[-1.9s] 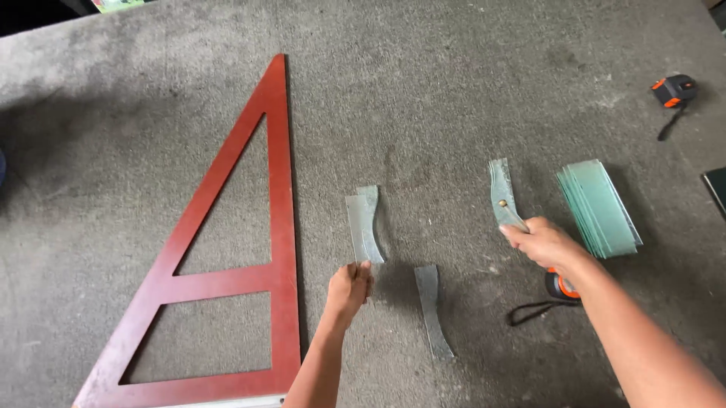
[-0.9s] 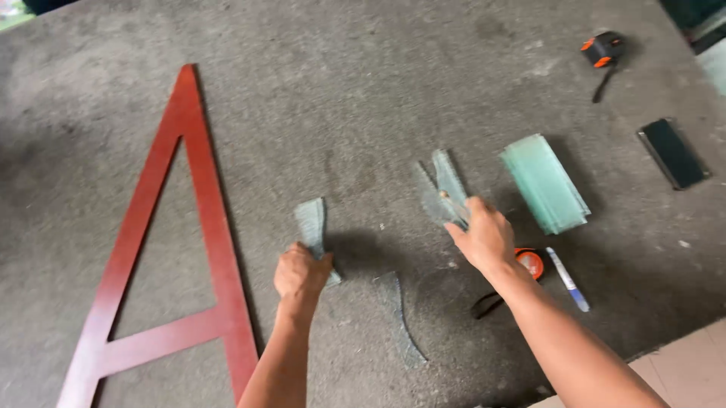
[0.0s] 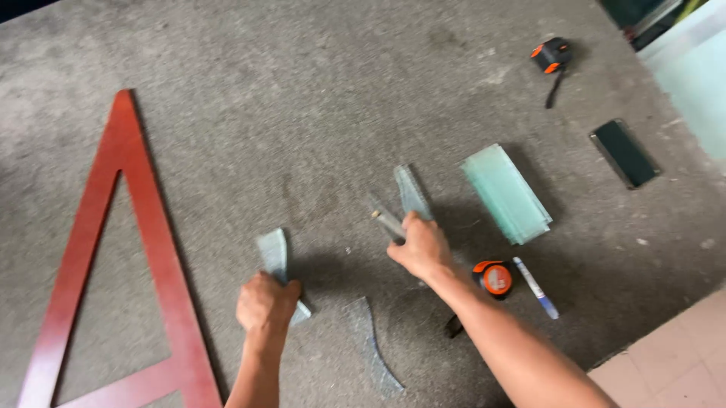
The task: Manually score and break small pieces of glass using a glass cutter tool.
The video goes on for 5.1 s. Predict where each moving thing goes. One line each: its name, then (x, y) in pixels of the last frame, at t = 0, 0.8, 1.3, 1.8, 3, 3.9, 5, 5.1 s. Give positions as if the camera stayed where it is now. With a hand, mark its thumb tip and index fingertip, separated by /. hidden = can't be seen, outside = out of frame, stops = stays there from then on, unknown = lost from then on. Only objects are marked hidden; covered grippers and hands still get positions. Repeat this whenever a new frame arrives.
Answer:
glass cutter with brass end: (389, 224) (404, 230) (369, 389) (402, 343) (440, 341) (407, 346) stops
concave curved glass piece: (278, 267) (279, 289) (277, 302) (270, 307) stops
convex curved glass piece: (391, 215) (409, 219) stops
rectangular patterned glass piece: hidden hidden hidden hidden (388, 347) (371, 366) stops
left hand: (291, 287)/(274, 295) (284, 277)/(252, 253) (272, 273)/(248, 241) (270, 287)/(249, 259) (366, 404)/(347, 386) outside/(351, 359) (375, 407)/(355, 357) (376, 406)/(355, 357)
right hand: (392, 243)/(405, 231) (402, 250)/(417, 234) (370, 393)/(388, 388) (404, 341)/(415, 331) (414, 345)/(415, 342) (395, 367)/(398, 366) stops

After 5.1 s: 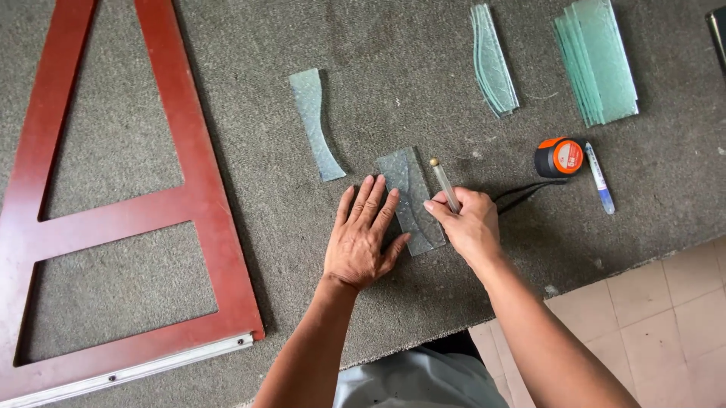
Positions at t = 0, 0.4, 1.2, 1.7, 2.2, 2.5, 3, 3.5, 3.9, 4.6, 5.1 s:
glass cutter with brass end: (447, 189) (540, 183) (471, 165) (460, 157) (458, 156) (461, 154) (460, 162) (455, 164) (456, 179) (455, 202) (456, 218)
rectangular patterned glass piece: (411, 201) (412, 196) (408, 190) (408, 188) stops
left hand: (409, 237)/(396, 188) (409, 231)/(396, 184) (405, 226)/(395, 175) (405, 227)/(394, 175) stops
right hand: (432, 206)/(435, 208) (509, 157)/(485, 178) (434, 153)/(435, 152) (426, 144)/(429, 147) (422, 141)/(425, 147) (426, 143)/(430, 148) (430, 144)/(434, 153) (428, 148)/(432, 159) (431, 159)/(432, 171) (431, 183)/(431, 193) (431, 198)/(430, 209)

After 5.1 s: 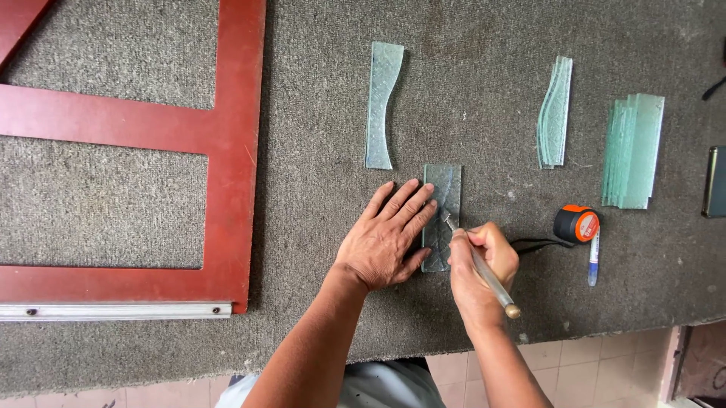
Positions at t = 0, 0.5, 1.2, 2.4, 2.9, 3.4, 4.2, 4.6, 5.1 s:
glass cutter with brass end: (481, 265) (488, 277) (502, 302) (458, 214) (515, 249) (554, 251) (534, 199) (567, 140) (557, 134)
rectangular patterned glass piece: (441, 218) (445, 217) (450, 216) (437, 198) (483, 212) (545, 205) hidden hidden hidden
concave curved glass piece: hidden hidden hidden hidden hidden hidden (469, 119) (394, 88) (377, 84)
convex curved glass piece: hidden hidden hidden hidden hidden hidden (533, 145) (557, 123) (538, 111)
left hand: (424, 253)/(435, 199) (428, 253)/(435, 202) (431, 252)/(440, 199) (407, 271)/(401, 265) (483, 261)/(475, 292) (561, 269)/(540, 312) (472, 201)/(468, 231) (386, 135)/(381, 172) (371, 130)/(356, 171)
right hand: (462, 239)/(458, 248) (462, 247)/(464, 264) (472, 279)/(487, 293) (438, 245)/(454, 237) (487, 263)/(489, 266) (533, 262)/(527, 289) (513, 215)/(513, 239) (549, 150)/(550, 178) (529, 150)/(550, 157)

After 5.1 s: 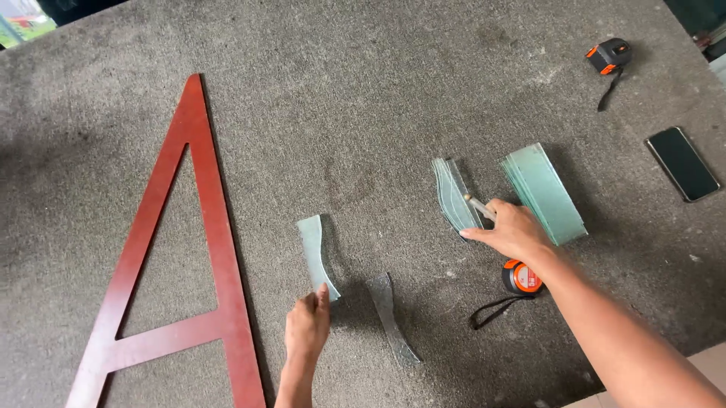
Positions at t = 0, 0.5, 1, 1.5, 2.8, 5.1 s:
glass cutter with brass end: (481, 207) (471, 206) (455, 212) (452, 212) (557, 194) outside
convex curved glass piece: (456, 198) (458, 196) (450, 196) (448, 197) (494, 200) (494, 200)
left hand: (322, 287)/(326, 318) (338, 271)/(307, 273) (324, 257)/(295, 229) (323, 254)/(304, 229) (320, 287)/(287, 266) outside
right hand: (464, 232)/(491, 225) (464, 226)/(482, 219) (453, 230)/(470, 221) (447, 231)/(469, 224) (525, 224)/(565, 212) outside

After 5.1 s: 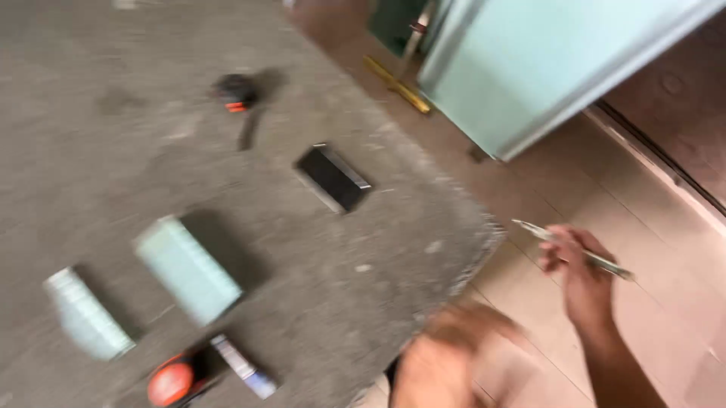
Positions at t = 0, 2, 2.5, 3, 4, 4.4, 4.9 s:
glass cutter with brass end: (574, 250) hidden (165, 397) outside outside outside outside
left hand: (488, 322)/(492, 290) outside outside outside outside outside outside

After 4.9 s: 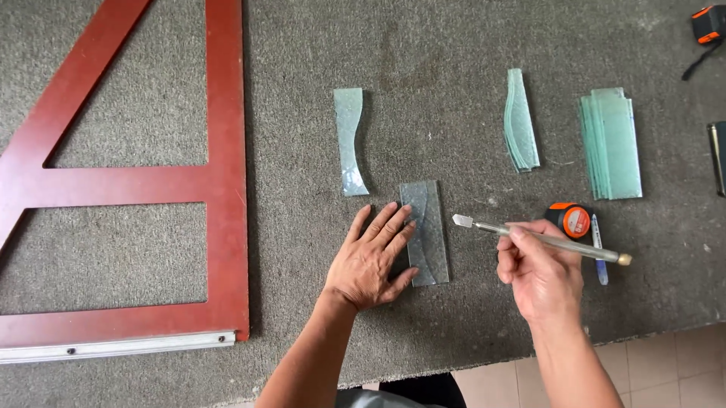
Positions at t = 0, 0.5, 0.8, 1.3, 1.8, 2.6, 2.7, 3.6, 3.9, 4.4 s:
glass cutter with brass end: (544, 240) (489, 227) (481, 217) (482, 211) (478, 214) (470, 216) (470, 218) (467, 247) (469, 257) (468, 271)
right hand: (515, 231)/(510, 222) (457, 205)/(461, 207) (453, 198)/(456, 201) (453, 193)/(457, 197) (451, 194)/(453, 199) (449, 196)/(450, 205) (449, 196)/(449, 206) (448, 227)/(447, 237) (448, 235)/(445, 245) (449, 246)/(446, 260)

